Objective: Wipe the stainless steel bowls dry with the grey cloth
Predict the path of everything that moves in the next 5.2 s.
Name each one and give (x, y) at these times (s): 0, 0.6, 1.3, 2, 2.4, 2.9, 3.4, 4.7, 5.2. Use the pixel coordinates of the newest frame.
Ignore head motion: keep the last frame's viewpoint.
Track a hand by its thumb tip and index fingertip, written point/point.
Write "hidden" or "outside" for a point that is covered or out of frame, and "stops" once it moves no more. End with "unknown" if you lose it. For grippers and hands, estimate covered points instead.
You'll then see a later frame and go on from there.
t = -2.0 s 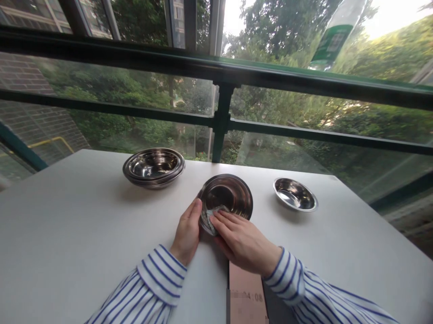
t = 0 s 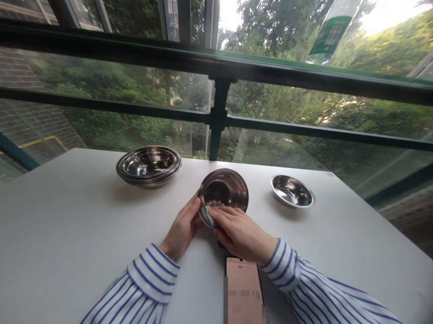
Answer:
right hand: (215, 231)/(206, 213) (218, 231)/(210, 218) (213, 236)/(204, 214) (216, 234)/(209, 216) (213, 236)/(207, 216) (215, 237)/(209, 217) (214, 236)/(208, 216) (211, 234)/(204, 214) (211, 224)/(204, 204)

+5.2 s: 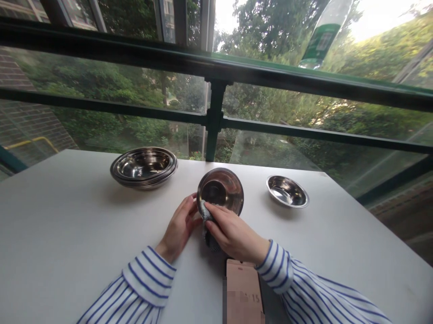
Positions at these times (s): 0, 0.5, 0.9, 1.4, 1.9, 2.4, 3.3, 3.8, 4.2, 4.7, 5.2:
right hand: (208, 225)/(200, 205) (213, 233)/(209, 219) (210, 235)/(206, 217) (212, 236)/(209, 224) (207, 232)/(205, 219) (205, 233)/(202, 216) (205, 233)/(200, 212) (206, 232)/(201, 212) (207, 233)/(202, 213) (211, 233)/(206, 217) (206, 229)/(202, 210)

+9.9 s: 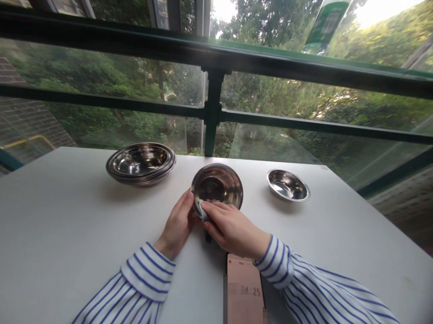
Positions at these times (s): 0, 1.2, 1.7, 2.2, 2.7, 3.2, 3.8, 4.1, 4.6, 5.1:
grey cloth: (202, 212) (209, 217) (213, 218) (211, 219) (204, 215) (205, 220) (217, 220) (203, 219) (212, 218) (209, 217)
right hand: (206, 225)/(200, 206) (212, 226)/(206, 217) (216, 227)/(213, 223) (213, 229)/(208, 217) (208, 228)/(200, 210) (205, 222)/(200, 201) (220, 226)/(210, 215) (207, 228)/(199, 210) (215, 228)/(211, 219) (214, 230)/(206, 218)

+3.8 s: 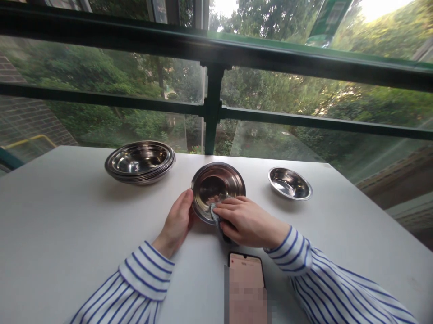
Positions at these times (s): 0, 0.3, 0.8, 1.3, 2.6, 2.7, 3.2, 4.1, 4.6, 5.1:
grey cloth: (217, 219) (203, 217) (212, 217) (210, 215) (212, 216) (202, 215) (207, 214) (213, 219) (207, 218) (203, 217)
right hand: (220, 224)/(210, 214) (208, 227)/(199, 208) (216, 226)/(211, 218) (215, 228)/(206, 216) (215, 230)/(208, 216) (209, 229)/(202, 211) (212, 227)/(204, 211) (215, 223)/(208, 210) (211, 227)/(203, 211) (208, 228)/(201, 209)

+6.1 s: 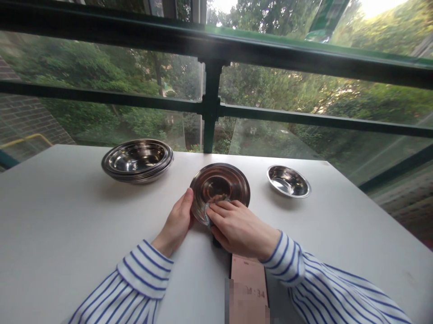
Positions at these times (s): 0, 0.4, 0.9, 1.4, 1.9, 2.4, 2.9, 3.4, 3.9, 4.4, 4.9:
stainless steel bowl: (220, 193) (221, 193) (219, 189) (219, 189) (217, 191) (219, 192) (217, 193) (220, 197) (220, 199) (222, 203) (219, 203)
grey cloth: (209, 215) (201, 212) (208, 214) (202, 212) (206, 218) (230, 194) (208, 216) (219, 215) (226, 211) (230, 187) (215, 199)
left hand: (194, 189)/(204, 187) (196, 189)/(205, 184) (194, 188)/(205, 184) (198, 191)/(204, 189) (196, 190)/(204, 185) (199, 191)/(206, 187) (196, 190)/(205, 187) (196, 190)/(206, 189) (195, 190)/(207, 189) (199, 191)/(211, 191) (198, 195)/(208, 202)
right hand: (213, 227)/(207, 214) (202, 224)/(198, 201) (212, 224)/(204, 208) (205, 224)/(199, 207) (210, 223)/(204, 215) (228, 213)/(226, 210) (212, 227)/(204, 214) (222, 225)/(218, 225) (228, 207)/(214, 194) (238, 191)/(229, 172) (219, 205)/(214, 198)

